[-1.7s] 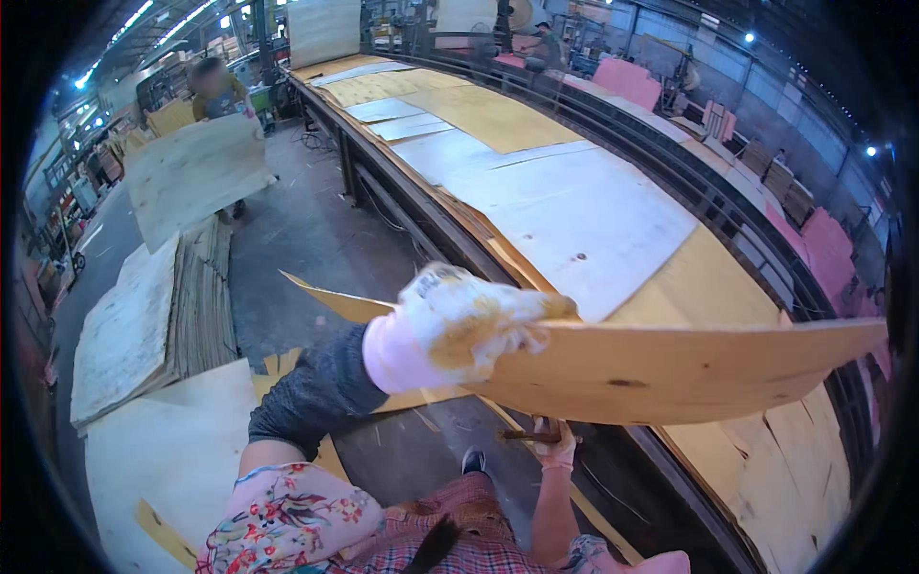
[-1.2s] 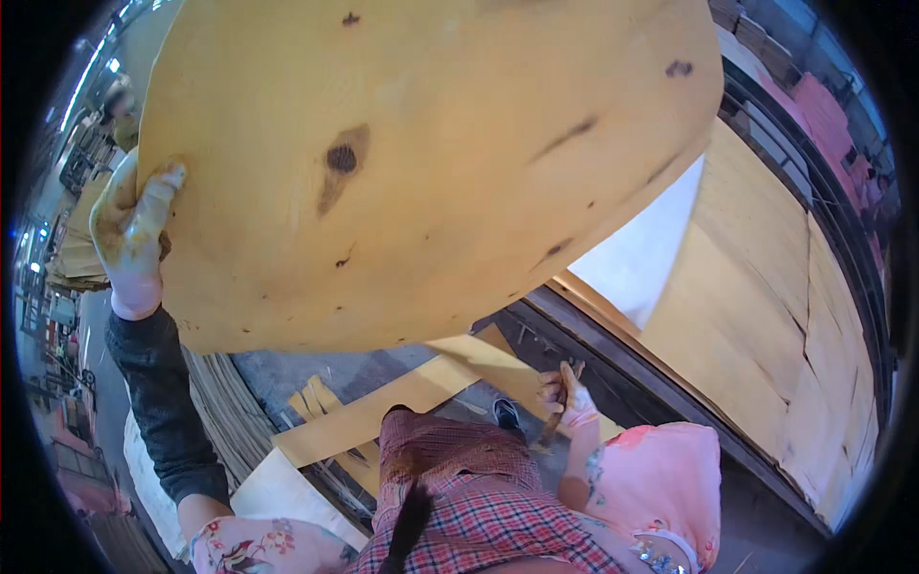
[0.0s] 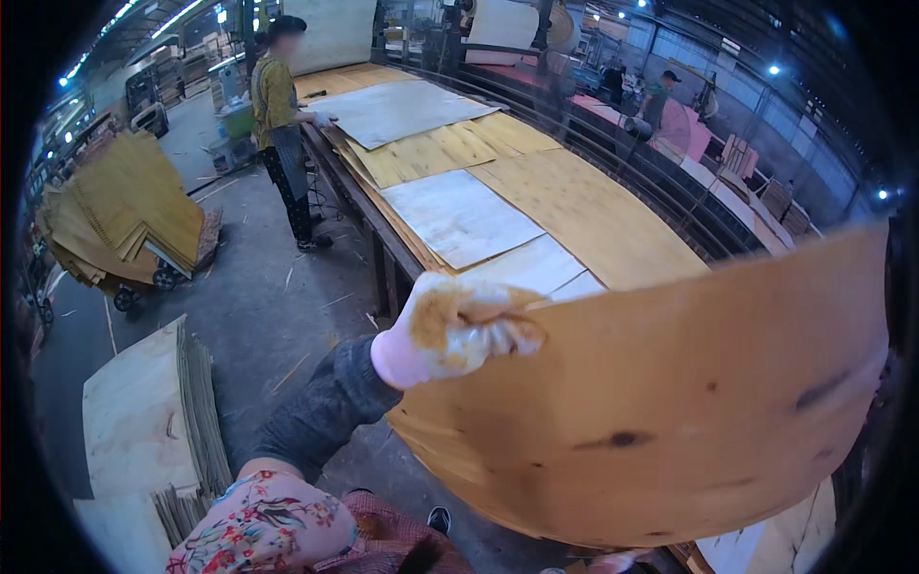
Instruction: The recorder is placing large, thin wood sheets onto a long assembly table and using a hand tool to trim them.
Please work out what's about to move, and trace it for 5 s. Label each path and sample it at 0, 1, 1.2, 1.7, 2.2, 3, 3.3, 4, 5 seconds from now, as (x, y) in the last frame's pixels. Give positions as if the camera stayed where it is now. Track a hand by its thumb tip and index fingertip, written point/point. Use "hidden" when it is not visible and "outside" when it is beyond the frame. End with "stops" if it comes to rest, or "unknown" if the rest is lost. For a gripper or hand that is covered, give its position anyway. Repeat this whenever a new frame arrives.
large knotty yellow veneer sheet: (646, 409) (480, 319) (473, 308) (471, 299) (453, 252) (461, 278) (488, 280) (526, 330) (526, 325)
hand trimming tool: hidden (515, 249) (498, 338) (510, 331) (454, 398) (477, 319) (485, 334) (595, 534) (578, 419)
left hand: (500, 325)/(537, 307) (362, 349)/(366, 350) (368, 338)/(362, 337) (372, 228)/(365, 231) (385, 185)/(380, 190) (361, 174)/(360, 175) (469, 258)/(481, 233) (484, 290)/(499, 270) (484, 289)/(495, 268)
right hand: (703, 526)/(700, 523) (514, 251)/(526, 255) (488, 323)/(501, 316) (499, 326)/(511, 328) (483, 385)/(483, 402) (474, 316)/(497, 316) (482, 331)/(505, 335) (621, 522)/(620, 536) (581, 417)/(594, 419)

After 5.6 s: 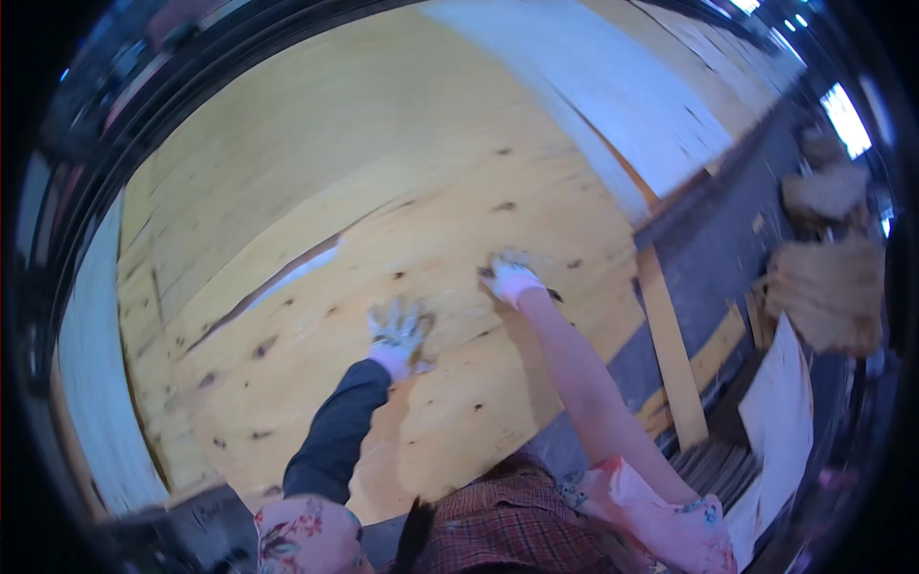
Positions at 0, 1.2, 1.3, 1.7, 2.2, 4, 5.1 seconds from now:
hand trimming tool: (508, 277) (549, 320) (523, 341) (487, 365) (429, 409) (232, 487) (476, 515)
left hand: (430, 370)/(428, 322) (453, 356)/(444, 311) (443, 351)/(432, 308) (317, 400)/(313, 347) (276, 448)/(281, 406) (253, 439)/(246, 400) (202, 413)/(197, 376)
right hand: (485, 278)/(501, 264) (562, 288)/(560, 289) (513, 305)/(510, 306) (495, 317)/(481, 338) (442, 364)/(427, 379) (232, 472)/(230, 487) (485, 498)/(484, 499)

